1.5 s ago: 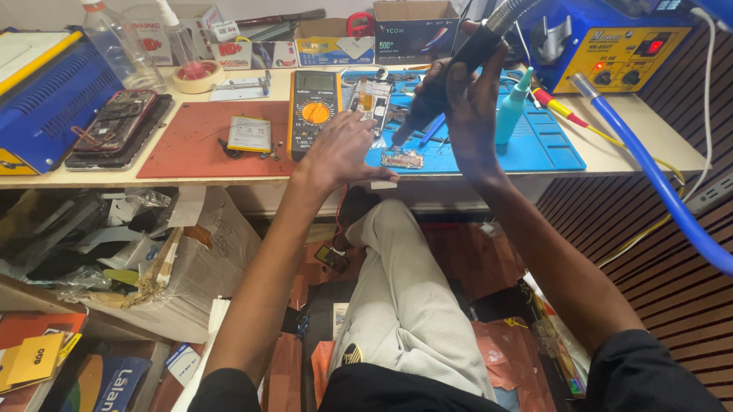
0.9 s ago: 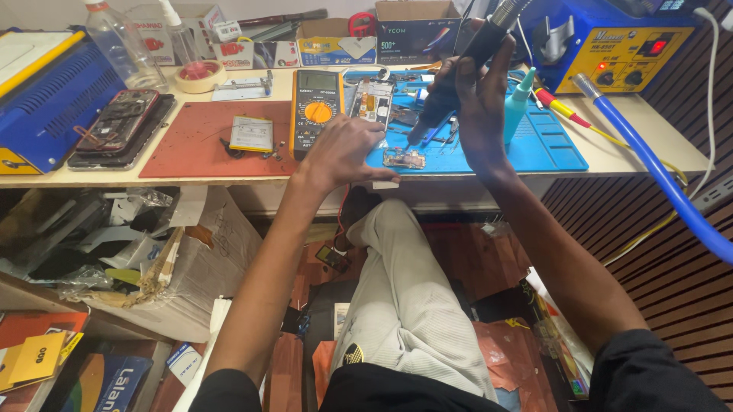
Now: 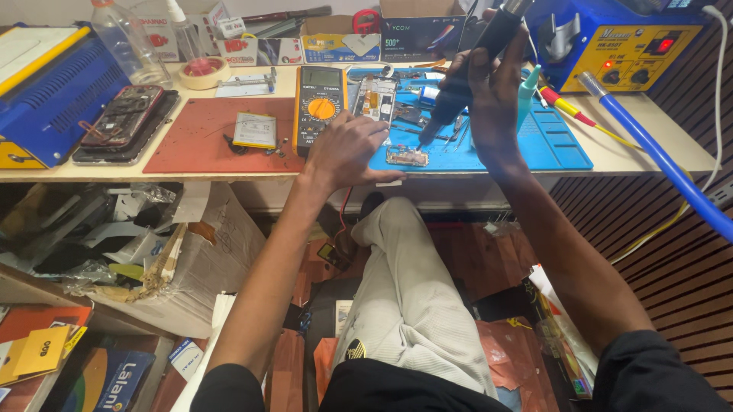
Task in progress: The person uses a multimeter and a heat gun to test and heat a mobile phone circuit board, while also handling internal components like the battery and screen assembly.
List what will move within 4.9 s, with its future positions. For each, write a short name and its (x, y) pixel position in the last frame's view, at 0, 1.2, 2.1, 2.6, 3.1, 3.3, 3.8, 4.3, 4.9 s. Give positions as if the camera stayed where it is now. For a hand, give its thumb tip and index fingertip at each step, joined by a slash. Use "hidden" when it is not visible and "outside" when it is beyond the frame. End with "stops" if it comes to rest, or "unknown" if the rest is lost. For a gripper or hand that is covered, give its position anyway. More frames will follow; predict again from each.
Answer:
right hand: (478, 52)/(493, 19) (464, 58)/(478, 26) (474, 54)/(484, 24) (470, 56)/(490, 22) (473, 50)/(488, 23) (470, 53)/(487, 24) (475, 48)/(494, 19) (472, 51)/(484, 24) (467, 49)/(477, 24)

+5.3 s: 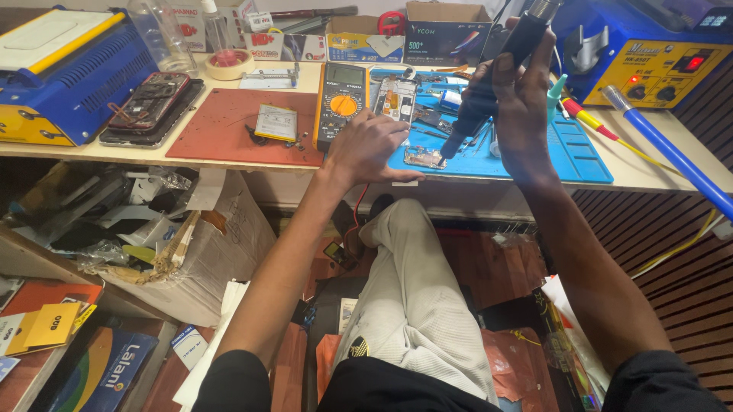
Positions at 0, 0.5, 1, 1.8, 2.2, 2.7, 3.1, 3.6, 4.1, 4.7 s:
black heat gun with blue hose: (491, 80) (486, 83) (480, 84) (473, 86) (470, 86) (466, 89) (465, 88) (468, 89) stops
right hand: (500, 54)/(513, 29) (498, 56)/(519, 25) (493, 60)/(523, 25) (487, 61)/(498, 36) (486, 66)/(505, 29) (480, 68)/(491, 41) (479, 72)/(492, 43) (482, 71)/(497, 40) (481, 70)/(497, 42) (485, 70)/(512, 33)

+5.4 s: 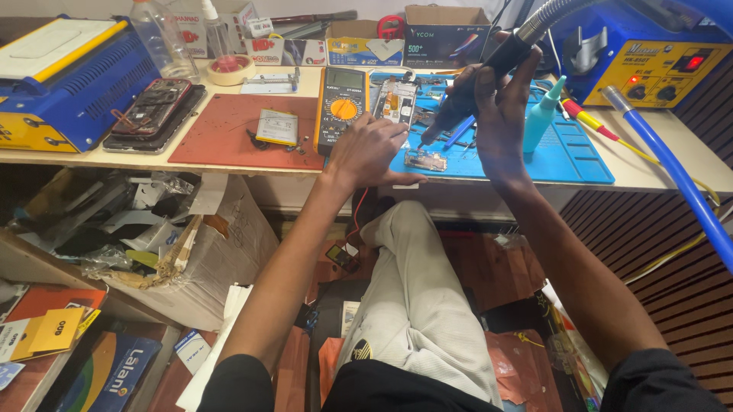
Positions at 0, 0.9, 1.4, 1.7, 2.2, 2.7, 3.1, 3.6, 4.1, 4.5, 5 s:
black heat gun with blue hose: (473, 85) (472, 86) (470, 90) (469, 90) (478, 83) (477, 85) (486, 81) (487, 83) stops
right hand: (484, 68)/(505, 40) (480, 67)/(501, 39) (479, 70)/(500, 36) (480, 70)/(513, 35) (487, 65)/(508, 38) (486, 67)/(514, 35) (494, 64)/(525, 33) (494, 61)/(519, 34) (497, 61)/(529, 33) (496, 63)/(521, 33) (499, 59)/(525, 29)

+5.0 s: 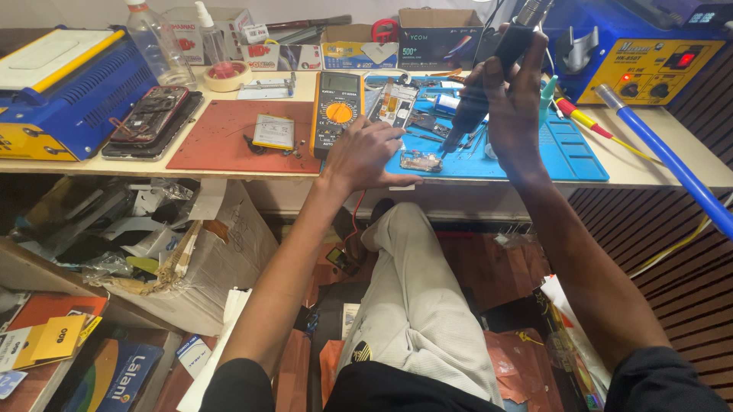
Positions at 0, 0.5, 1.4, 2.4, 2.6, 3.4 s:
black heat gun with blue hose: (484, 85) (484, 84) (481, 89) (473, 90) (473, 90) (466, 93)
right hand: (489, 59)/(515, 30) (488, 63)/(508, 38) (484, 60)/(500, 38) (478, 65)/(493, 42) (480, 65)/(495, 41) (473, 69)/(487, 44)

